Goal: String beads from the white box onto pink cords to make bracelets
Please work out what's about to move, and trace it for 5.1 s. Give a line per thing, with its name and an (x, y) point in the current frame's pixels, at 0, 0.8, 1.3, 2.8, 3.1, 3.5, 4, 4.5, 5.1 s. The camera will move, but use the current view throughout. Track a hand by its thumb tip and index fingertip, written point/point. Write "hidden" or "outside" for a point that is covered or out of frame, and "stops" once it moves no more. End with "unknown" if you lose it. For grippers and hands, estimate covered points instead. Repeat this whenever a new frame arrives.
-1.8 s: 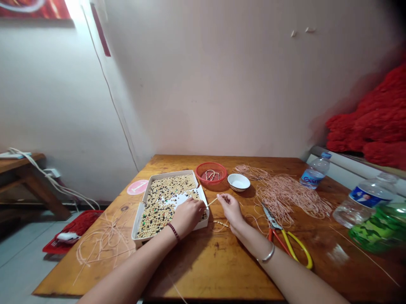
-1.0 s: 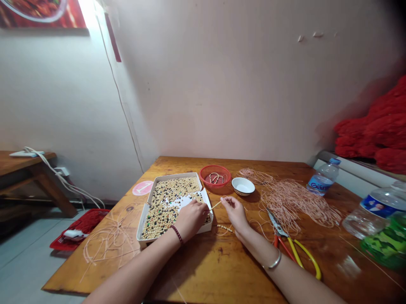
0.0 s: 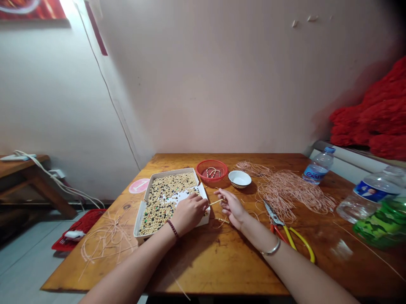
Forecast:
pink cord strung with beads: (221, 218) (219, 217) (222, 217) hidden hidden (234, 212) (235, 213) (234, 211) (230, 211)
left hand: (208, 205)/(205, 209) (206, 207)/(205, 209) (207, 207)/(204, 211) (212, 209)/(210, 206) (217, 214)/(215, 215) (221, 216)/(219, 217) (221, 217)/(219, 218) (213, 185)/(212, 185) (204, 183)/(203, 186)

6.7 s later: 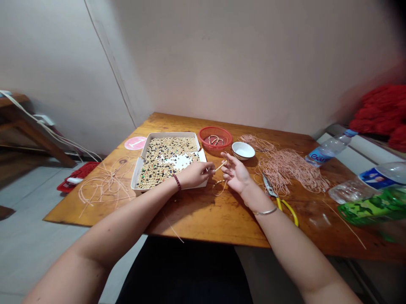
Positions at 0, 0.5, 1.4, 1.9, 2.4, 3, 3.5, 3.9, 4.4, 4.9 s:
left hand: (214, 173)/(212, 176) (209, 167)/(208, 171) (211, 169)/(209, 172) (210, 168)/(209, 171) (210, 168)/(207, 171) (205, 166)/(204, 170) (203, 161)/(204, 163) (205, 154)/(203, 158) (207, 151)/(205, 151) (205, 150)/(203, 152)
right hand: (227, 155)/(222, 154) (225, 155)/(223, 155) (231, 154)/(225, 157) (230, 154)/(226, 153) (229, 155)/(225, 154) (237, 154)/(235, 154) (231, 152)/(230, 154) (221, 159)/(220, 161) (215, 163)/(214, 166) (213, 169)/(213, 170)

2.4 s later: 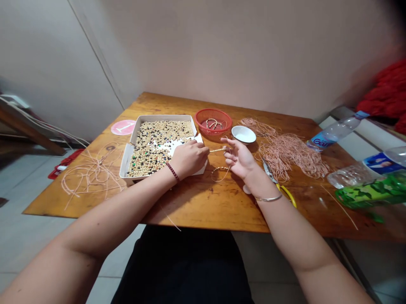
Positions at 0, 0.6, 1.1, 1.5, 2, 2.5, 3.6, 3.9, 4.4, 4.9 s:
pink cord strung with beads: (221, 167) (222, 166) (225, 167) (223, 167) (218, 166) (217, 167) (218, 169) (217, 169) (212, 165) (209, 169)
left hand: (206, 155)/(203, 157) (201, 152)/(199, 156) (199, 146)/(199, 149) (200, 139)/(199, 143) (203, 135)/(201, 136) (201, 134)/(198, 137) (203, 133)/(196, 136) (201, 130)/(195, 132) (196, 131)/(193, 134) (194, 129)/(191, 132)
right hand: (228, 140)/(222, 139) (236, 139)/(234, 139) (230, 137)/(228, 139) (218, 144)/(217, 147) (212, 149)/(210, 152) (209, 156)/(209, 156) (207, 156)/(208, 156) (208, 152)/(208, 153) (206, 151)/(204, 153) (206, 153)/(205, 155)

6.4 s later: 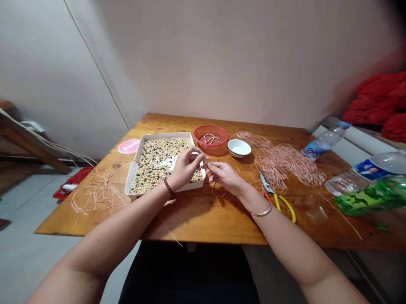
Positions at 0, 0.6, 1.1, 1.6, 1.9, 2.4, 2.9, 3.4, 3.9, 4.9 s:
left hand: (206, 156)/(203, 158) (203, 153)/(198, 156) (203, 153)/(198, 155) (204, 157)/(200, 159) (201, 155)/(196, 158) (199, 153)/(196, 156) (200, 154)/(195, 158) (189, 145)/(184, 150) (202, 153)/(196, 155) (201, 153)/(196, 156)
right hand: (208, 165)/(204, 171) (209, 163)/(206, 168) (217, 156)/(205, 161) (210, 161)/(208, 169) (206, 165)/(208, 169) (211, 164)/(201, 162) (206, 165)/(205, 167) (210, 161)/(210, 173) (211, 162)/(205, 166) (209, 162)/(207, 170)

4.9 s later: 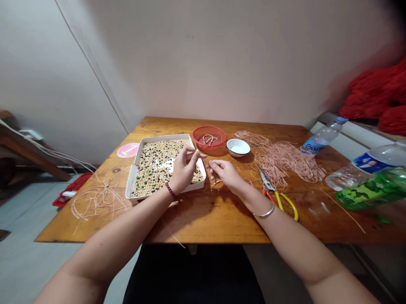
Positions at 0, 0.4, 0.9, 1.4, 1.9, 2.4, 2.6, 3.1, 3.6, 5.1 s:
pink cord strung with beads: (214, 180) (215, 180) (220, 178) (223, 176) (218, 184) stops
left hand: (200, 153)/(195, 155) (192, 145)/(186, 149) (177, 139)/(174, 146) (170, 139)/(168, 145) (199, 150)/(195, 152) (201, 151)/(196, 154) (202, 151)/(197, 154) (200, 150)/(195, 153) (195, 155)/(193, 157) (187, 161)/(184, 162)
right hand: (209, 161)/(207, 169) (213, 157)/(212, 168) (217, 156)/(218, 164) (225, 149)/(224, 165) (213, 159)/(207, 167) (210, 165)/(209, 170) (209, 164)/(209, 170) (210, 165)/(210, 170) (217, 156)/(222, 164) (219, 156)/(222, 160)

